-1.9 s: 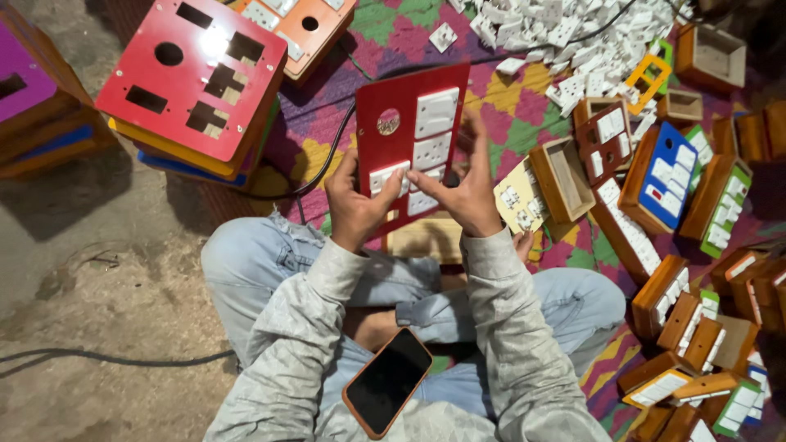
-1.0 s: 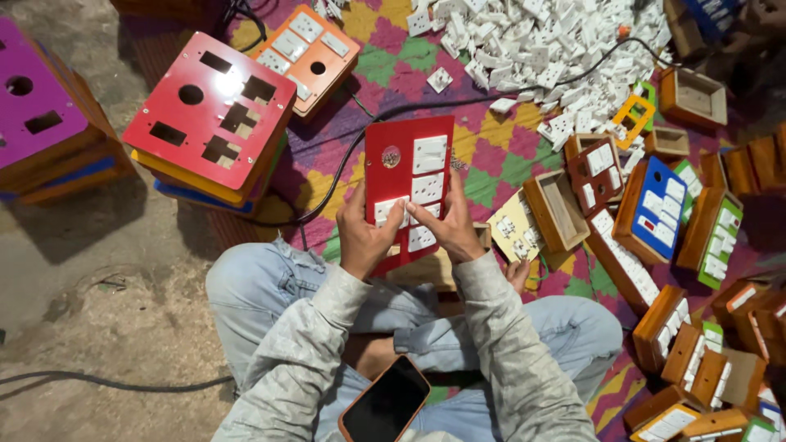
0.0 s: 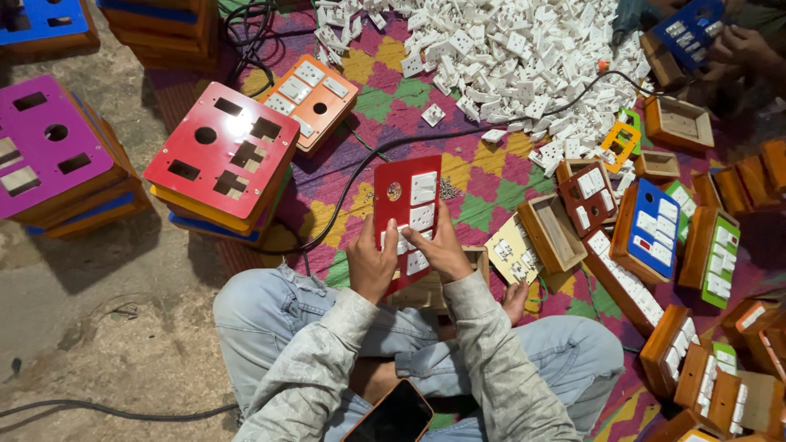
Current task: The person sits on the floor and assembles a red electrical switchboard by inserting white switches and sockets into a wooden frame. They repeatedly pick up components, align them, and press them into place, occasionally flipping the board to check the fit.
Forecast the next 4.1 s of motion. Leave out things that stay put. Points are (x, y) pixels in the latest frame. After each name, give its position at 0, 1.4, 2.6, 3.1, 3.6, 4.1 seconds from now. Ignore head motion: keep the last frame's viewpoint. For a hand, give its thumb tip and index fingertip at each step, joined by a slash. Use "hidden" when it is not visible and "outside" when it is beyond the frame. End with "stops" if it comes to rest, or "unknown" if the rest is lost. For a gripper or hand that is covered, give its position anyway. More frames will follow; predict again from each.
red switchboard panel with white switches and sockets: (407, 222) (386, 219) (347, 213) (339, 210) (336, 209) (351, 215)
left hand: (392, 223)/(388, 215) (380, 216)/(371, 215) (330, 214)/(331, 211) (326, 217)/(324, 209) (329, 218)/(323, 208) (340, 218)/(337, 212)
right hand: (402, 230)/(423, 195) (394, 224)/(401, 224) (481, 167)/(478, 165) (618, 364)/(610, 353) (617, 327)/(621, 332) (434, 194)/(427, 180)

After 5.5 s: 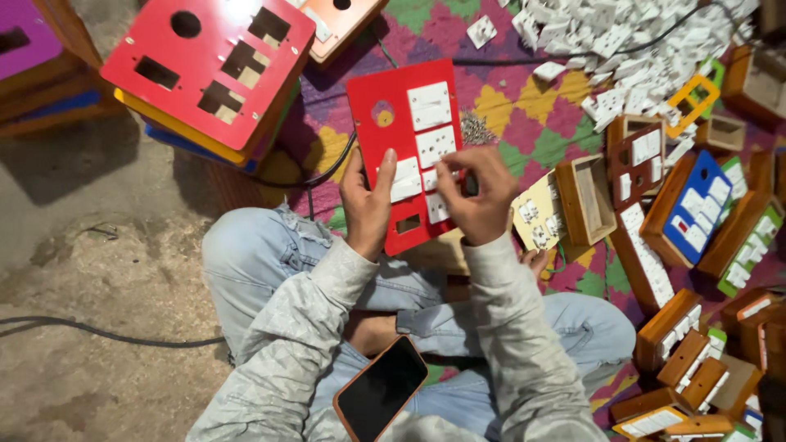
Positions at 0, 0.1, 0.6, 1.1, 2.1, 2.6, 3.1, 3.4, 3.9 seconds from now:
red switchboard panel with white switches and sockets: (407, 156) (412, 157) (420, 157) (432, 156) (445, 213) (441, 212) (435, 213) (434, 214) (422, 206)
left hand: (391, 156)/(387, 143) (395, 156)/(393, 144) (404, 153)/(401, 144) (421, 161)/(410, 160) (449, 229)/(433, 174) (439, 207)/(434, 187) (447, 218)/(434, 185) (441, 215)/(427, 177) (423, 194)/(409, 179)
right hand: (442, 168)/(449, 161) (432, 165)/(439, 161) (433, 173)/(440, 170) (439, 180)/(452, 164) (446, 223)/(467, 186) (438, 215)/(460, 182) (432, 212)/(460, 189) (430, 212)/(466, 184) (432, 218)/(435, 207)

